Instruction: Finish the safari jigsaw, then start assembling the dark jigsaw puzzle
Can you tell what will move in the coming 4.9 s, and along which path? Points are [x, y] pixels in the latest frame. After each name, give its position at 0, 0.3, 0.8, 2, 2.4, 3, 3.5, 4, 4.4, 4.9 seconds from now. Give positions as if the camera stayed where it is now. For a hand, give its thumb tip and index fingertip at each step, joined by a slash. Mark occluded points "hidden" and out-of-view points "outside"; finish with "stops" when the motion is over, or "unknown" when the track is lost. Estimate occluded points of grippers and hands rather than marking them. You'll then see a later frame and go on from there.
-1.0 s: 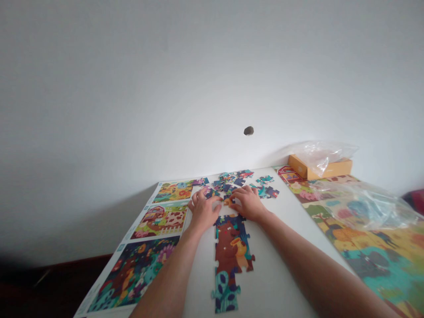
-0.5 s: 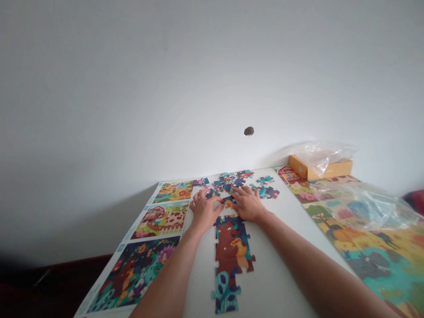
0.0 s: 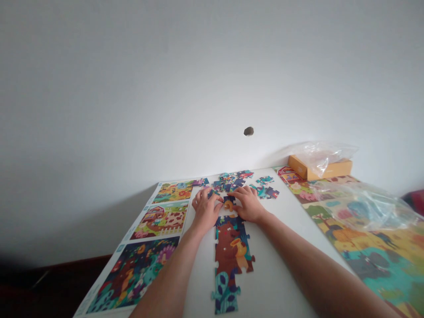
navy puzzle piece with orange circle: [229, 205] [231, 202] [236, 198] [234, 200] [232, 201] [230, 196] [229, 195] [228, 194] [231, 200] [232, 200]
left hand: [219, 203]/[221, 202] [220, 201]/[223, 197] [229, 217]/[230, 213] [230, 214]/[228, 208] [227, 208]/[227, 195] [223, 201]/[223, 191] [222, 199]/[223, 193] [223, 200]/[222, 193] [223, 199]/[226, 192] [223, 199]/[225, 197]
right hand: [235, 207]/[227, 195] [238, 196]/[231, 194] [241, 193]/[237, 190] [239, 194]/[237, 192] [236, 195]/[235, 193] [235, 196]/[233, 189] [235, 197]/[233, 188] [235, 194]/[235, 184] [234, 193]/[231, 192] [234, 193]/[232, 193]

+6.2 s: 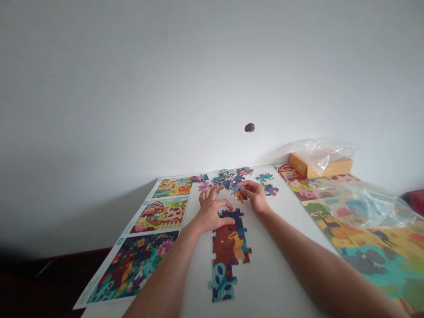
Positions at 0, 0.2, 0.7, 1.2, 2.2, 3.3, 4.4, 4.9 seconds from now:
navy puzzle piece with orange circle: [240, 195] [240, 195] [233, 201] [231, 205] stops
left hand: [232, 221]/[230, 210] [232, 222]/[230, 210] [222, 207]/[222, 199] [222, 208]/[224, 198] [221, 208]/[223, 202] [221, 208]/[228, 210] [221, 207]/[227, 210] [216, 201]/[223, 198]
right hand: [239, 190]/[238, 187] [239, 190]/[238, 187] [235, 195]/[232, 194] [234, 198]/[231, 195] [232, 201]/[231, 196] [231, 202]/[231, 197] [241, 202]/[232, 205] [245, 194]/[237, 193]

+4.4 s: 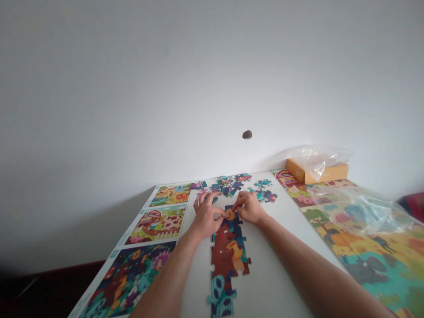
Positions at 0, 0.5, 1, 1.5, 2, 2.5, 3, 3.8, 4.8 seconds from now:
teal, yellow and navy puzzle piece: hidden hidden [244, 195] [242, 196] [226, 199] [225, 197] [225, 197] [220, 197] [216, 203]
left hand: [221, 215]/[227, 218] [215, 209]/[222, 205] [212, 205]/[209, 201] [217, 205]/[218, 199] [219, 202]/[222, 197] [222, 205]/[220, 189] [221, 204]/[220, 188] [216, 203]/[217, 188] [216, 206]/[219, 200]
right hand: [240, 209]/[231, 212] [245, 201]/[237, 200] [246, 199]/[242, 189] [240, 196]/[240, 194] [228, 201]/[224, 200] [230, 198]/[230, 204] [230, 198]/[231, 204] [238, 193]/[236, 198] [230, 211]/[228, 206]

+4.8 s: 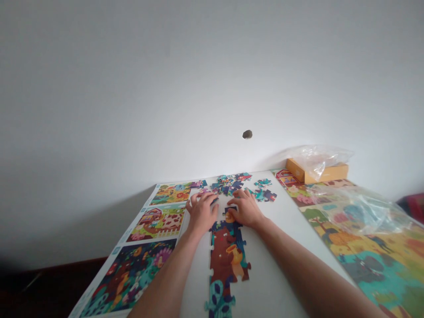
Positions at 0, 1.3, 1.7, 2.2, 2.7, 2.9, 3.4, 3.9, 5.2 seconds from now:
teal, yellow and navy puzzle piece: [215, 202] [220, 197] [227, 196] [228, 197] [235, 195] [238, 195] [236, 209] [236, 209] [236, 196]
left hand: [215, 205]/[219, 199] [220, 202]/[217, 189] [223, 205]/[224, 191] [223, 205]/[224, 197] [230, 215]/[227, 195] [235, 229]/[233, 211] [230, 226]/[230, 210] [230, 226]/[230, 210] [215, 205]/[212, 196]
right hand: [230, 210]/[228, 205] [228, 201]/[228, 203] [235, 194]/[231, 195] [235, 193]/[231, 192] [242, 192]/[235, 190] [246, 193]/[239, 191] [244, 202]/[238, 203] [245, 202]/[241, 203] [245, 195]/[243, 194]

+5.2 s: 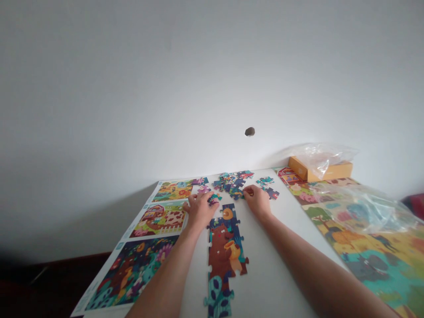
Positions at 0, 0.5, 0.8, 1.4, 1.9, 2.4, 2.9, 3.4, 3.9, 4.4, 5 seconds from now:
teal, yellow and navy puzzle piece: [237, 193] [237, 194] [235, 195] [234, 196] [227, 199] [227, 196] hidden hidden hidden hidden hidden
navy puzzle piece with orange stripes: hidden hidden hidden hidden hidden hidden hidden [240, 180] [245, 180] [240, 194] [241, 212]
left hand: [216, 203]/[214, 194] [216, 196]/[215, 196] [211, 195]/[211, 194] [215, 197]/[215, 197] [221, 205]/[224, 200] [222, 203]/[222, 200] [224, 208]/[224, 201] [224, 208]/[225, 204] [223, 208]/[225, 204] [225, 213]/[228, 208] [227, 216]/[230, 209]
right hand: [247, 193]/[244, 192] [246, 196]/[241, 192] [243, 197]/[238, 194] [237, 202]/[231, 198] [232, 201]/[229, 195] [233, 194]/[231, 191] [231, 184]/[229, 182] [238, 180]/[240, 178] [245, 178]/[243, 173] [241, 190]/[239, 186] [243, 204]/[238, 202]

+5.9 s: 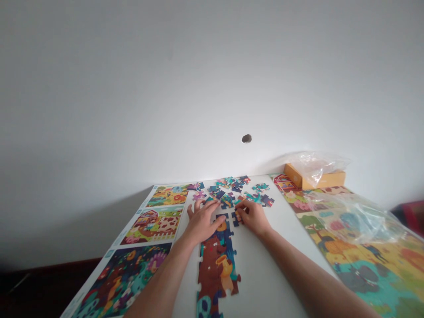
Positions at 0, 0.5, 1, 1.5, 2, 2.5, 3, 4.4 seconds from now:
teal, yellow and navy puzzle piece: hidden hidden hidden [241, 202] [241, 201] [240, 202] [238, 202] [228, 206]
navy puzzle piece with orange stripes: [238, 217] [237, 210] [233, 212] [210, 201] [209, 202] [209, 202] [209, 202] hidden
left hand: [222, 216]/[221, 204] [228, 231]/[228, 212] [229, 231]/[227, 215] [209, 203]/[207, 205] [204, 204]/[203, 204] [207, 204]/[205, 204] [208, 205]/[205, 205] [222, 213]/[223, 199]
right hand: [241, 210]/[235, 210] [243, 205]/[236, 204] [238, 210]/[233, 207] [247, 204]/[243, 197] [242, 206]/[243, 199] [245, 206]/[245, 199] [241, 208]/[238, 201] [232, 213]/[227, 197]

